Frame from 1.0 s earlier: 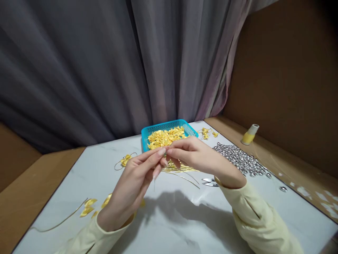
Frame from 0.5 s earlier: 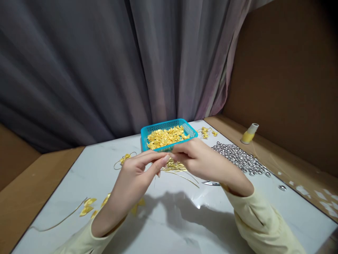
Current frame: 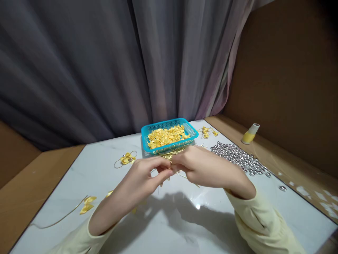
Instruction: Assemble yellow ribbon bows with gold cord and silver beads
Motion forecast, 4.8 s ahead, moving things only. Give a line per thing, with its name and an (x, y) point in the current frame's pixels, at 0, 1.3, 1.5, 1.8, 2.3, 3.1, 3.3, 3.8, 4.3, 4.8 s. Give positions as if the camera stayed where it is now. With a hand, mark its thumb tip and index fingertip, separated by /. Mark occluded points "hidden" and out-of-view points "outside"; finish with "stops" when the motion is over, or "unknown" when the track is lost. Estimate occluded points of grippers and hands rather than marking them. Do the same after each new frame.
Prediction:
thin gold cord: (171, 164) (161, 152) (162, 151) (161, 150) (162, 150) (160, 151) (162, 151) (162, 151) (162, 151) (158, 152)
left hand: (171, 171)/(172, 177) (157, 155)/(162, 159) (156, 156)/(161, 158) (157, 153)/(160, 156) (159, 156)/(163, 158) (157, 158)/(162, 157) (158, 157)/(161, 156) (159, 157)/(163, 156) (159, 158)/(164, 158) (156, 157)/(160, 165)
right hand: (190, 169)/(186, 175) (164, 156)/(158, 160) (168, 154)/(164, 163) (171, 152)/(169, 160) (170, 153)/(166, 159) (173, 158)/(168, 167) (169, 157)/(168, 164) (166, 153)/(159, 164) (166, 154)/(166, 163) (166, 154)/(159, 159)

